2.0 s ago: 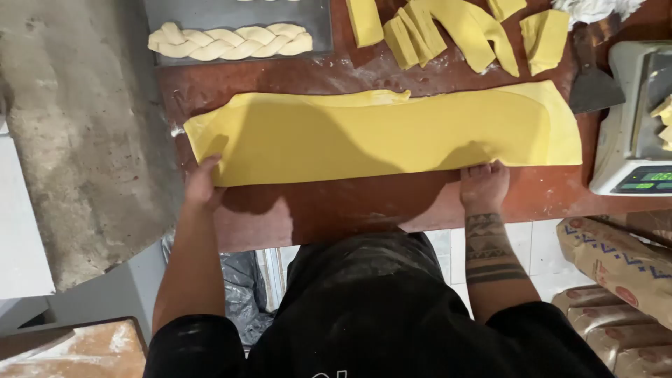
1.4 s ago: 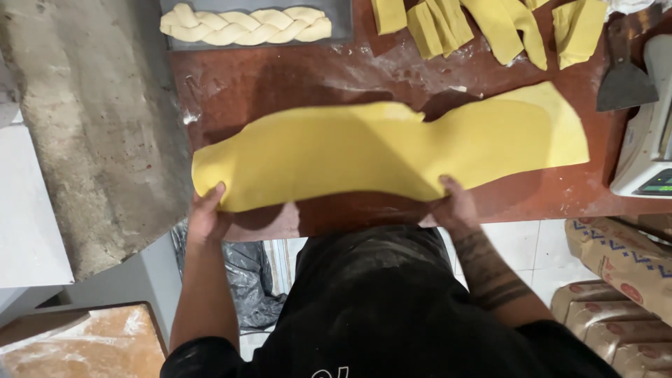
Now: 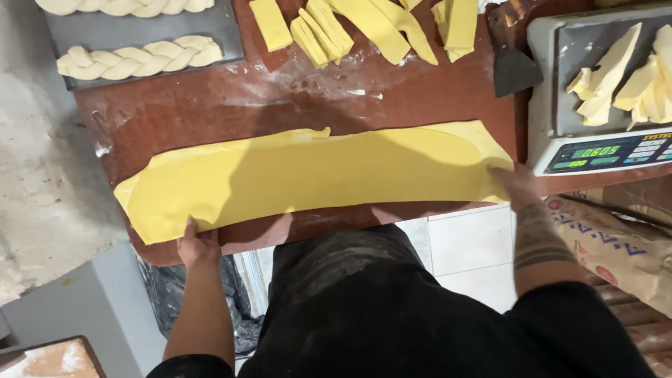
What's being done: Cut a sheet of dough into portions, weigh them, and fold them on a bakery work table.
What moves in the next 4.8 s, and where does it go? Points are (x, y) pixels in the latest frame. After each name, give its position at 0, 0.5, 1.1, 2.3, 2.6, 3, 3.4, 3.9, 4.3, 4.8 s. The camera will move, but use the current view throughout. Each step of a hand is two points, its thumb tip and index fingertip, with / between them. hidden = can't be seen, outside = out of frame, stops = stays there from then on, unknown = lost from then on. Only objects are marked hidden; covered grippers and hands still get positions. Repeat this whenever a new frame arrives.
long yellow dough sheet: (320, 173) (310, 178) (303, 176) stops
small folded dough piece: (271, 23) (271, 23) (271, 23) (229, 112) (226, 146) (235, 178) (226, 221) (232, 216) (241, 214) (250, 209)
small folded dough piece: hidden hidden hidden (233, 110) (230, 145) (286, 180) (392, 225) (542, 273) (572, 260) (607, 178)
left hand: (186, 219)/(179, 221) (147, 222)/(137, 228) (164, 275)/(174, 278) (193, 160)/(185, 141) (215, 161)/(205, 132) (217, 179)/(222, 161) (225, 223)/(236, 212) (233, 216)/(242, 205) (243, 214)/(251, 203) (248, 209)/(255, 190)
right hand: (486, 169)/(501, 167) (424, 179)/(440, 162) (288, 122)/(294, 96) (235, 125)/(223, 89) (229, 177)/(228, 135) (273, 183)/(268, 168) (379, 220)/(382, 212) (529, 282)/(556, 275) (560, 256)/(582, 241) (421, 206)/(421, 197)

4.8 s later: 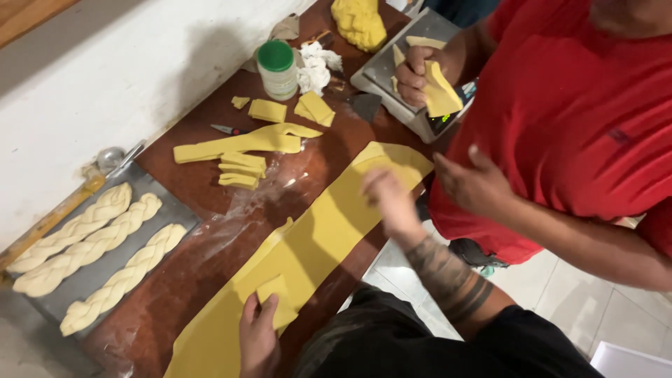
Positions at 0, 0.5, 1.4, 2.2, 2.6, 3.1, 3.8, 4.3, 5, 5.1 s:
small folded dough piece: (276, 301) (279, 259) (302, 277) (304, 266) (295, 270) (318, 272) (282, 280) (274, 237) (208, 189) (208, 189)
small folded dough piece: (441, 92) (441, 92) (441, 92) (441, 92) (441, 92) (441, 92) (441, 92) (441, 92) (326, 143) (328, 142)
left hand: (274, 296)/(270, 284) (269, 277)/(245, 261) (232, 303)/(245, 304) (264, 280)/(266, 271) (271, 273)/(267, 263) (284, 261)/(277, 252) (258, 272)/(243, 260) (258, 352)/(252, 347) (286, 344)/(274, 343) (296, 336)/(281, 334)
right hand: (373, 194)/(367, 188) (294, 264)/(288, 250) (304, 274)/(297, 262) (286, 262)/(283, 253) (285, 260)/(278, 247) (290, 268)/(287, 258) (278, 290)/(265, 280) (257, 243)/(264, 239) (340, 164)/(346, 145) (344, 163)/(340, 145)

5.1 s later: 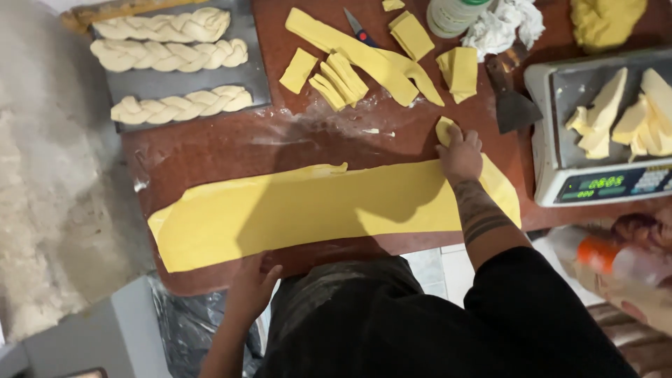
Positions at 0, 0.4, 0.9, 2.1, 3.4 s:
small folded dough piece: (446, 130) (381, 144) (277, 74) (302, 52) (302, 52)
left hand: (279, 269)/(270, 255) (279, 304)/(273, 299) (300, 351)/(297, 351) (265, 310)/(265, 307) (347, 305)/(336, 305)
right hand: (439, 148)/(452, 127) (391, 144)/(391, 138) (300, 93)/(303, 81) (434, 229)/(434, 222) (473, 144)/(481, 134)

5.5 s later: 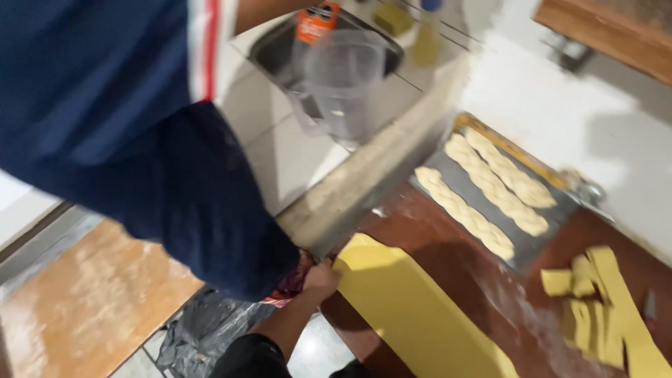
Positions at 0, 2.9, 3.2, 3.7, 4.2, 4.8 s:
long yellow dough sheet: (436, 331) (457, 346) stops
metal dough scraper with wooden handle: hidden outside (442, 331) (353, 271) (336, 249) (333, 246)
left hand: (338, 270)/(330, 265) (333, 311)/(332, 281) (346, 304)/(332, 272) (346, 301)/(331, 269) (351, 304)/(334, 274) (347, 286)/(331, 261)

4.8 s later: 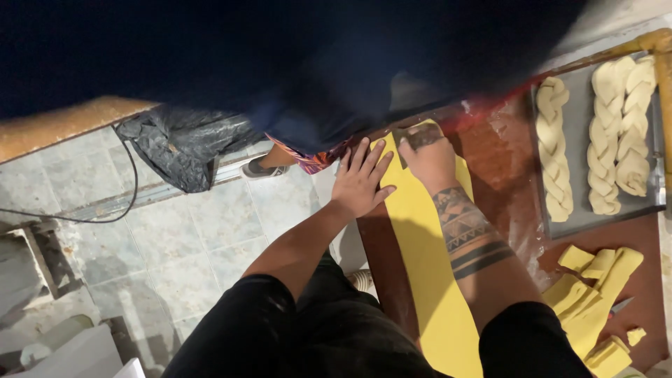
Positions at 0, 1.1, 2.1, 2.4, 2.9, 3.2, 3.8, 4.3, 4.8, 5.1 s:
metal dough scraper with wooden handle: (412, 141) (418, 174) (440, 250) (444, 277) (454, 318) (459, 338) outside outside outside outside
left hand: (395, 189)/(390, 153) (393, 179)/(393, 151) (426, 301)/(423, 269) (432, 328)/(425, 294) (428, 329)/(425, 302) outside/(440, 351) outside outside outside outside
right hand: (396, 134)/(414, 135) (416, 176)/(415, 182) (435, 252)/(436, 249) (438, 283)/(439, 275) (449, 324)/(449, 317) (454, 342)/(455, 335) outside/(466, 376) outside outside outside

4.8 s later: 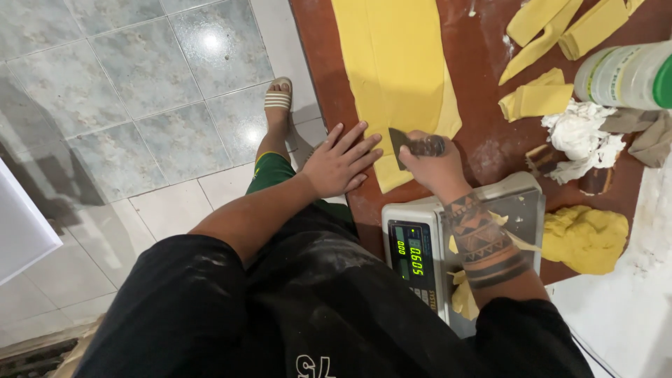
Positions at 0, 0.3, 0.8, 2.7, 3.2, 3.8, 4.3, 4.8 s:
metal dough scraper with wooden handle: (410, 146) (415, 166) (417, 182) (537, 213) (467, 191) (415, 177) (570, 242) (480, 50)
left hand: (367, 175)/(383, 150) (381, 192)/(396, 176) (385, 193)/(396, 184) (364, 173)/(386, 158) (355, 173)/(378, 156) (353, 176)/(377, 156) (285, 149)/(290, 117) outside
right hand: (403, 150)/(405, 145) (402, 167)/(406, 158) (403, 182)/(411, 177) (599, 235)/(582, 232) (479, 194)/(490, 192) (406, 177)/(417, 172) (597, 259)/(595, 229) (469, 49)/(460, 66)

